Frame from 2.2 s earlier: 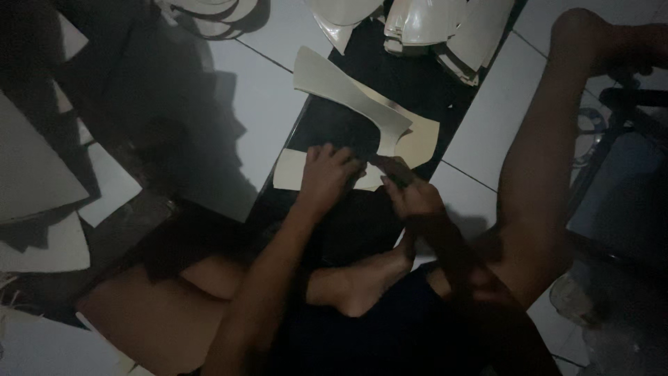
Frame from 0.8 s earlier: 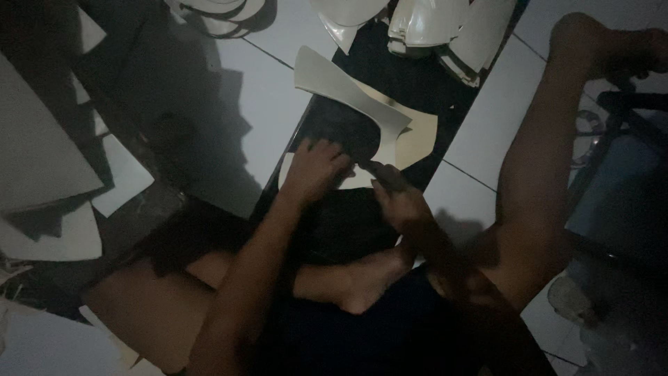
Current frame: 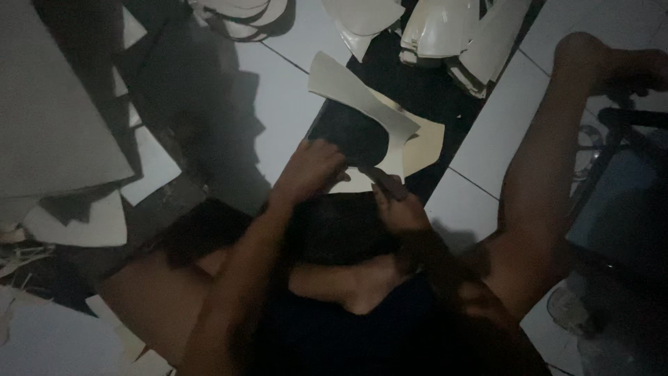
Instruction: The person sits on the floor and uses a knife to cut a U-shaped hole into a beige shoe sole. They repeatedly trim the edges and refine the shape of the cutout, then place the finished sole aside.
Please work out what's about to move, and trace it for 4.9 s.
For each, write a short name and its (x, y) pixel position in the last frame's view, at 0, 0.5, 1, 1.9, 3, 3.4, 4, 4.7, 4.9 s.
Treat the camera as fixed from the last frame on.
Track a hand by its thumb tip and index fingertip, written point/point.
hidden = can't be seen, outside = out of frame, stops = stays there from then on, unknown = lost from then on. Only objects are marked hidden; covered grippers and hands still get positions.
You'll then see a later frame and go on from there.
small dark hammer: (386, 183) (391, 176) (369, 184) (357, 181) (350, 175) (355, 169) (345, 174) (328, 169) (321, 170)
left hand: (344, 182)/(339, 170) (340, 179)/(337, 171) (340, 179)/(332, 168) (325, 178)/(323, 167) (304, 174)/(300, 163) (304, 175)/(299, 164) (308, 174)/(299, 163) (307, 175)/(294, 166) (300, 167)/(294, 164)
right hand: (379, 189)/(384, 186) (373, 183)/(376, 175) (358, 191)/(362, 178) (350, 191)/(355, 186) (339, 187)/(340, 177) (338, 181)/(342, 186) (330, 183)/(334, 185) (319, 183)/(324, 171) (312, 184)/(324, 179)

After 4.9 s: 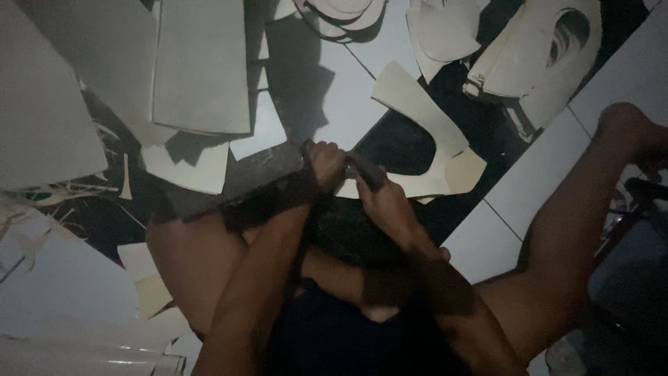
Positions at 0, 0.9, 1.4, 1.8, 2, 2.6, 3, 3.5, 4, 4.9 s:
U-shaped cream shoe piece with beige lining: (446, 159) (439, 154) (439, 155) (440, 157) (447, 153) (453, 159) (452, 197) (419, 286) (399, 183) (382, 174)
small dark hammer: (366, 170) (422, 187) (452, 200) (469, 206) (478, 212) (487, 216) (497, 217) (508, 220) stops
left hand: (342, 165)/(337, 161) (385, 196)/(385, 172) (392, 205)/(398, 170) (399, 193)/(401, 172) (399, 180)/(398, 173) (446, 211)/(442, 192) (403, 162)/(399, 136) (401, 272)/(409, 260) (381, 187)/(382, 181) (378, 181)/(386, 163)
right hand: (359, 181)/(368, 179) (407, 195)/(407, 192) (440, 203)/(443, 205) (464, 212)/(473, 214) (472, 230)/(481, 228) (446, 228)/(458, 202) (464, 253)/(456, 252) (448, 285)/(426, 274) (413, 189)/(413, 179) (389, 193)/(389, 179)

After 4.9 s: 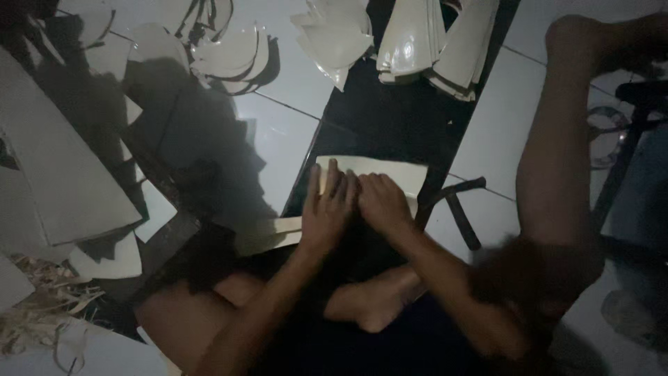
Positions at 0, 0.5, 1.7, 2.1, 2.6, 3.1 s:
U-shaped cream shoe piece with beige lining: (350, 183) (325, 187) (323, 185) (324, 187) (320, 192) (321, 194)
left hand: (344, 192)/(345, 173) (285, 185)/(286, 173) (368, 182)/(363, 166) (364, 182)/(362, 172) (365, 181)/(358, 174) (347, 180)/(339, 177)
right hand: (366, 197)/(361, 184) (378, 196)/(370, 186) (399, 186)/(407, 170) (405, 188)/(412, 166) (393, 189)/(386, 184) (388, 193)/(381, 186)

